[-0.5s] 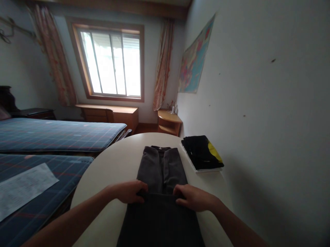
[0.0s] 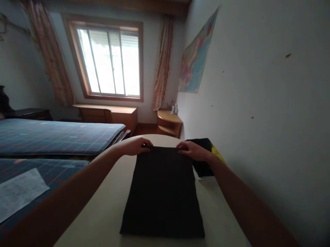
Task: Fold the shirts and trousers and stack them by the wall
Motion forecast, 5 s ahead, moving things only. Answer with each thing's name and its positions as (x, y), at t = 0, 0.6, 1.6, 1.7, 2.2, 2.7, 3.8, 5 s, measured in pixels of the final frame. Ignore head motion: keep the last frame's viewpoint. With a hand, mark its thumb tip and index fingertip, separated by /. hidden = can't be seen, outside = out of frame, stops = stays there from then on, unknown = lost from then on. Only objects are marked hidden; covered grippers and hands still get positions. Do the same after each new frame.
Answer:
dark grey garment: (163, 189) (161, 181) (160, 181) (160, 181) (160, 181) (160, 178) (159, 221) (159, 209)
left hand: (151, 151)/(153, 149) (148, 153)/(148, 146) (157, 166)/(158, 159) (155, 166)/(155, 160) (150, 169)/(153, 163) (157, 197)/(161, 188) (154, 221)/(160, 220) (144, 173)/(144, 169)
right hand: (178, 152)/(176, 150) (170, 153)/(168, 148) (161, 160)/(161, 157) (164, 162)/(164, 159) (157, 187)/(155, 179) (161, 218)/(158, 192) (165, 218)/(162, 212) (176, 174)/(175, 172)

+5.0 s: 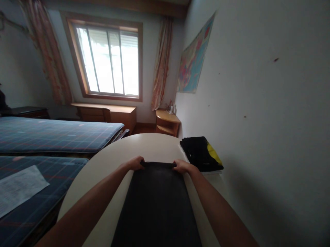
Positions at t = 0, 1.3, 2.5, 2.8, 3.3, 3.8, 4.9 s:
left hand: (143, 169)/(143, 165) (117, 211)/(128, 205) (131, 183)/(136, 176) (131, 182)/(136, 176) (130, 182)/(135, 178) (129, 179)/(135, 176) (151, 182)/(150, 174)
right hand: (173, 170)/(173, 168) (189, 207)/(176, 200) (182, 188)/(177, 179) (182, 186)/(177, 178) (182, 185)/(176, 177) (184, 182)/(179, 178) (163, 187)/(167, 177)

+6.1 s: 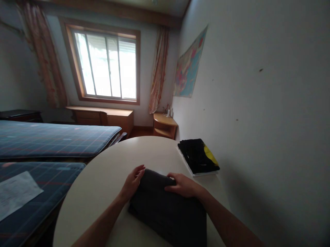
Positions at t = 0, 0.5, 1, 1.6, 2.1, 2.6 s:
dark grey garment: (168, 207) (186, 156) (201, 149) (204, 150) stops
left hand: (143, 171)/(145, 167) (143, 178)/(143, 173) (143, 179)/(143, 174) (146, 184)/(146, 171) (149, 186)/(148, 173) (148, 186)/(148, 173)
right hand: (166, 189)/(165, 181) (181, 140)/(183, 137) (201, 143)/(208, 143) (186, 147)/(192, 143) (161, 177)/(165, 166) (160, 188)/(165, 174)

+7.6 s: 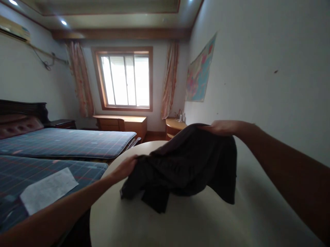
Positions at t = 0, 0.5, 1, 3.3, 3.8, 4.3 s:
dark grey garment: (183, 163) (162, 121) (179, 226) stops
black shirt with yellow print: hidden (216, 164) (216, 164) (186, 132) (168, 138) (163, 179)
plain black garment: hidden hidden hidden (226, 164) (226, 164) (212, 160)
right hand: (196, 128)/(210, 134) (244, 40)/(217, 57) (188, 150)/(187, 149) (210, 78)/(207, 78) (183, 116)/(183, 106) (207, 164)/(209, 162)

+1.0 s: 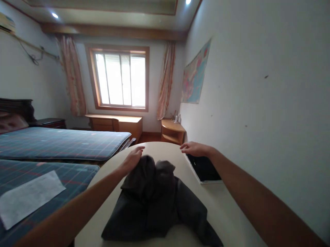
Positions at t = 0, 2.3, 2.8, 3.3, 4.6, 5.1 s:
black shirt with yellow print: (205, 168) (179, 136) (159, 142) (156, 185) (148, 201) (148, 201)
plain black garment: hidden (220, 170) (220, 170) (206, 162) (185, 149) (176, 163)
left hand: (146, 150)/(147, 148) (156, 117)/(156, 114) (149, 102)/(149, 98) (159, 167)/(157, 172) unknown
right hand: (183, 151)/(182, 151) (205, 79)/(202, 79) (178, 117)/(177, 107) (201, 166)/(203, 164) (203, 147)/(204, 144) (181, 117)/(180, 117)

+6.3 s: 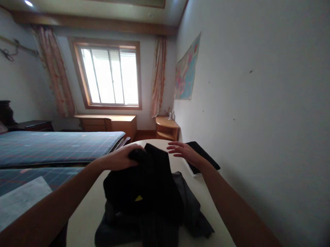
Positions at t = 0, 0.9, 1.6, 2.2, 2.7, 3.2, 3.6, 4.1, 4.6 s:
plain black garment: (145, 182) (142, 206) stops
black shirt with red lettering: (202, 156) (196, 151) (175, 146) (166, 141) (155, 100) (130, 160) (152, 184) (156, 188) (156, 188)
white shirt: hidden (214, 171) (214, 171) (214, 171) (214, 171) (214, 171) (196, 160) (197, 161) (194, 160)
left hand: (140, 163)/(146, 153) (165, 168)/(165, 167) (149, 108)/(145, 102) (160, 119)/(156, 116) (111, 57)/(129, 60) (139, 112)/(138, 107) (157, 210)/(168, 180) (158, 177)/(164, 165) (181, 149)/(180, 143)
right hand: (173, 146)/(168, 145) (208, 136)/(211, 135) (208, 134)/(209, 133) (166, 147)/(180, 128) unknown

